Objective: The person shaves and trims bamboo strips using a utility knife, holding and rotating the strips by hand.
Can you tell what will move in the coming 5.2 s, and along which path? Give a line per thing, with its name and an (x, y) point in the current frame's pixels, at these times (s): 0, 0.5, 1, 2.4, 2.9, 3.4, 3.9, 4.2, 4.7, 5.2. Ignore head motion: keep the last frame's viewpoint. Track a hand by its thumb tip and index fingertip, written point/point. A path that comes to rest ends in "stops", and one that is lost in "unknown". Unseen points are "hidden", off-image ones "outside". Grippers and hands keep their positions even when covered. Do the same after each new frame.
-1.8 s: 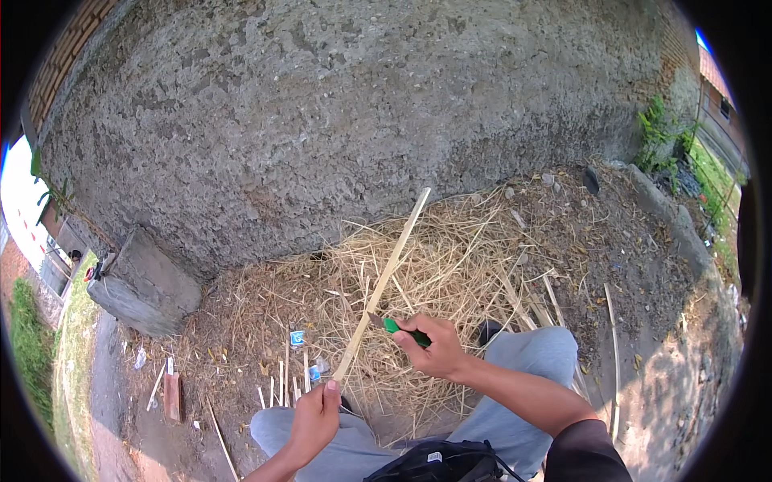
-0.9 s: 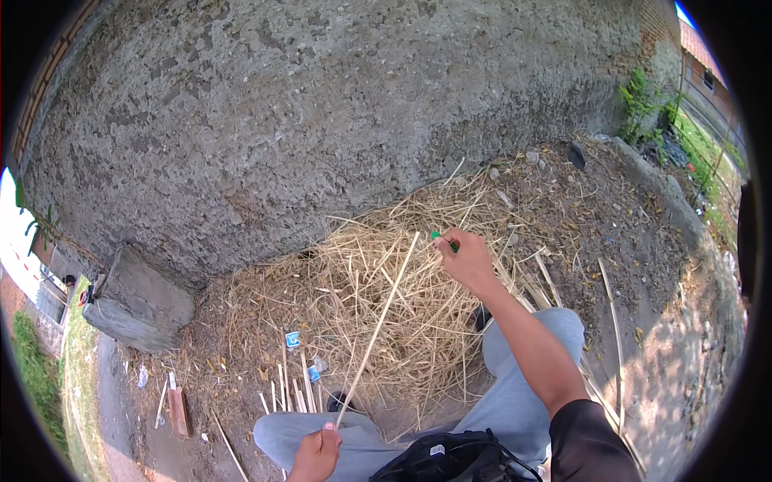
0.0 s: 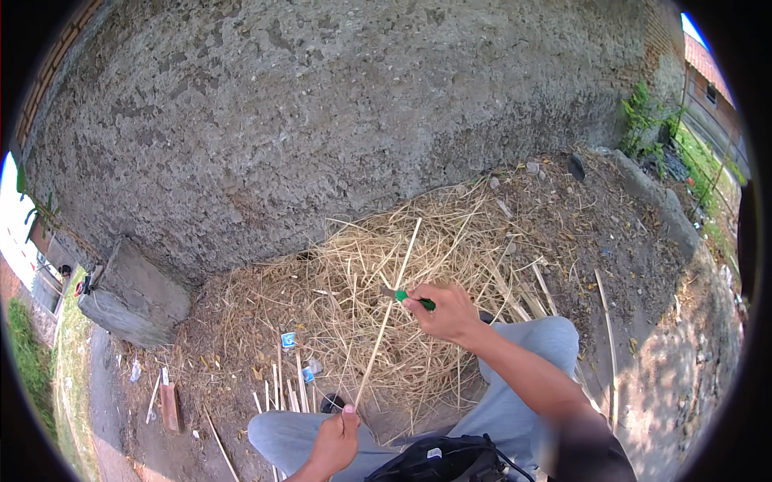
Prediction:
long flat bamboo strip: (375, 349) (352, 380) (373, 329) (379, 322) (377, 380) (373, 363) (377, 323) (380, 335) (364, 337) (374, 331)
green utility knife: (410, 299) (448, 252) (389, 342) (395, 334) (428, 281) (395, 320) (394, 340) (386, 354) (391, 349) (389, 343)
left hand: (349, 411)/(352, 434) (331, 464)/(330, 464) (352, 389)/(354, 413) (359, 393)/(365, 415) (345, 459)/(345, 466) (344, 419)/(354, 429) (352, 387)/(363, 402) (354, 384)/(362, 402) (346, 387)/(351, 406) (356, 390)/(361, 411)
right hand: (410, 295)/(415, 293) (443, 257)/(448, 262) (387, 351)/(392, 343) (394, 339)/(397, 332) (428, 286)/(432, 285) (392, 322)/(396, 327) (389, 346)/(396, 340) (387, 362)/(392, 354) (394, 352)/(400, 346) (389, 351)/(394, 343)

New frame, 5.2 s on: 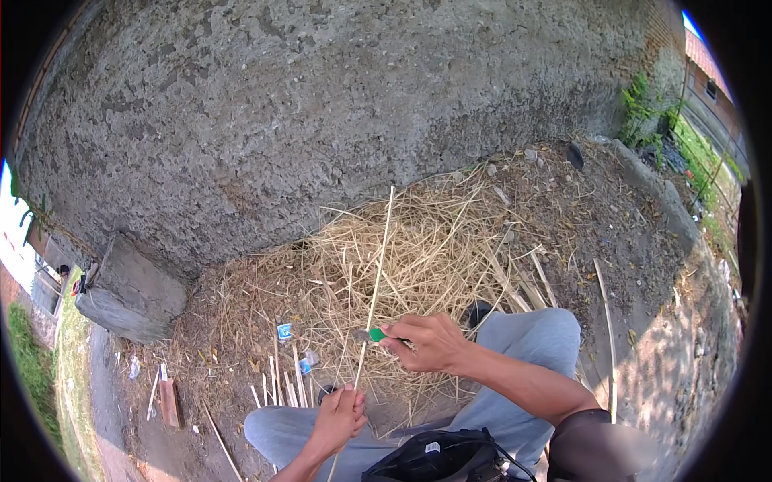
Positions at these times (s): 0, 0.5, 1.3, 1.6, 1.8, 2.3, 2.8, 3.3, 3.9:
long flat bamboo strip: (369, 323) (375, 357) (363, 355) (373, 333) (373, 321) (375, 326) (379, 363) (340, 358) (381, 343)
green utility knife: (385, 336) (405, 286) (409, 291) (387, 345) (388, 343) (386, 351) (420, 273) (435, 263) (456, 262)
left hand: (351, 385)/(357, 406) (349, 429)/(354, 442) (346, 415)/(353, 437) (356, 384)/(366, 409) (357, 376)/(372, 399) (357, 377)/(358, 398) (352, 427)/(353, 446) (317, 435)/(322, 441) (332, 429)/(334, 432)
right hand: (385, 344)/(390, 336) (401, 301)/(405, 294) (407, 297)/(413, 297) (387, 354)/(396, 345) (387, 351)/(396, 343) (388, 357)/(390, 346) (415, 286)/(418, 282) (429, 265)/(433, 268) (439, 238)/(437, 247)

